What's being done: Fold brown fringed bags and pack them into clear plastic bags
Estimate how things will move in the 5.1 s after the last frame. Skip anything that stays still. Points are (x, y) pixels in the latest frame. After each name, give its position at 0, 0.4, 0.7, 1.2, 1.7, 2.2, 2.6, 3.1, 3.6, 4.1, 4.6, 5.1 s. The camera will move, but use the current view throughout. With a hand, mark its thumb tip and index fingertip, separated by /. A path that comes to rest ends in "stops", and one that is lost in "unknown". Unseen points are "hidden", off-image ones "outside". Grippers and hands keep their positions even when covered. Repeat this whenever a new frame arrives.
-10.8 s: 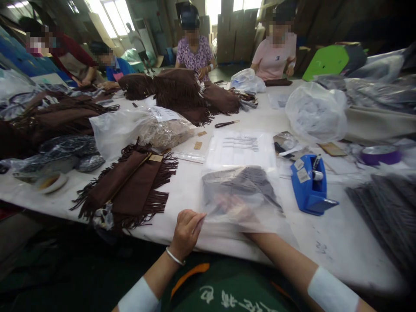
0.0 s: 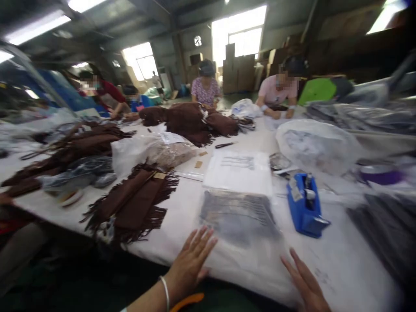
brown fringed bag: (238, 218) (238, 218) (238, 218) (238, 218) (238, 218) (238, 218) (236, 230) (239, 230) (236, 227) stops
clear plastic bag: (239, 232) (239, 232) (239, 232) (239, 232) (239, 232) (235, 222) (235, 231) (238, 230) (237, 225) stops
piece of clear tape: hidden hidden hidden hidden hidden hidden hidden hidden hidden (332, 220) (336, 237) (245, 219)
left hand: (207, 262)/(219, 243) (189, 263)/(212, 252) (220, 247)/(229, 231) (207, 261)/(220, 250) (192, 254)/(210, 245) (198, 222)/(200, 228) (204, 212)/(204, 206) (233, 220)/(230, 220) stops
right hand: (302, 293)/(287, 264) (307, 301)/(277, 270) (257, 249)/(253, 227) unknown

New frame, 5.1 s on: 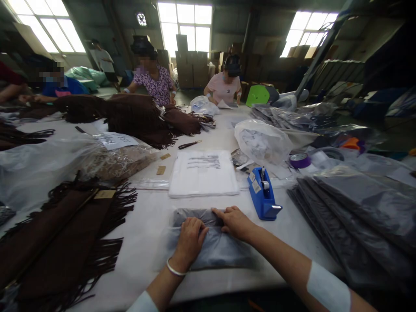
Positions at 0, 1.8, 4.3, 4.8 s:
brown fringed bag: (49, 230) (49, 230) (5, 253) outside
left hand: (206, 228)/(204, 230) (189, 233)/(193, 218) (37, 249)/(34, 227) outside
right hand: (223, 228)/(212, 208) (199, 226)/(197, 210) unknown

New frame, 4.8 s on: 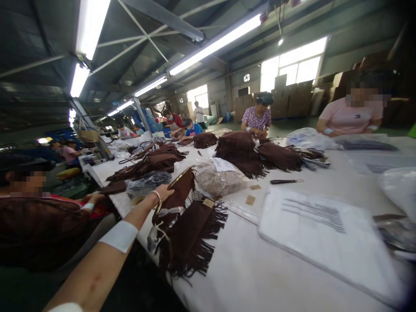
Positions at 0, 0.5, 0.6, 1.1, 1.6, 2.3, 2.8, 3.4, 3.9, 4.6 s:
brown fringed bag: (177, 196) (285, 307) outside outside (317, 261) outside stops
left hand: (177, 191)/(174, 194) (295, 292)/(292, 293) outside outside (262, 245)/(284, 243) outside (241, 258)/(239, 266) (251, 288)/(243, 290) outside outside

